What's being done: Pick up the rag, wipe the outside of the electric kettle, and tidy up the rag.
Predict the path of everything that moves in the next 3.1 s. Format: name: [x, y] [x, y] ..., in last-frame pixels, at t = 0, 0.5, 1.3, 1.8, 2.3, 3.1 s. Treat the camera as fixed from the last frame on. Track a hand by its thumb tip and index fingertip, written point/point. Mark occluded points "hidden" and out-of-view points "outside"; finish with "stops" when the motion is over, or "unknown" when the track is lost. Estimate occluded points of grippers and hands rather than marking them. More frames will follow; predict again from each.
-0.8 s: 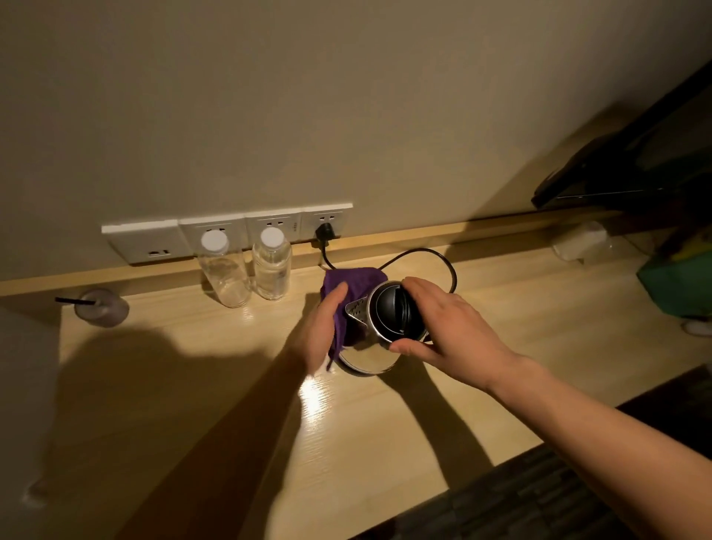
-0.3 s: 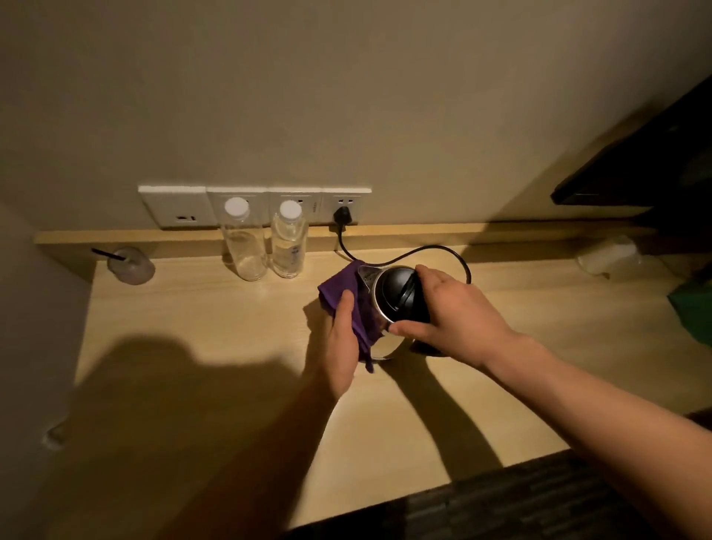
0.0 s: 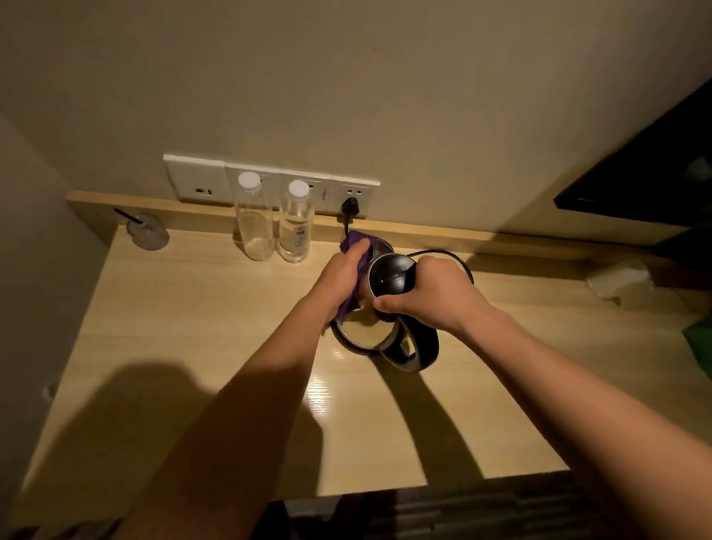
purple rag: [354, 262] [351, 316] [302, 379] [210, 331] [176, 291] [176, 294]
steel electric kettle with black lid and handle: [385, 305] [395, 299] [393, 303] [399, 298] stops
left hand: [370, 235]/[384, 263] [377, 319]/[370, 314] [240, 353]/[280, 334] [167, 316]/[209, 297] [138, 282]/[141, 267] [179, 308]/[169, 268]
right hand: [372, 304]/[404, 288] [373, 303]/[405, 282] [407, 318]/[398, 257] [242, 286]/[241, 303] [203, 276]/[201, 273] [169, 310]/[190, 264]

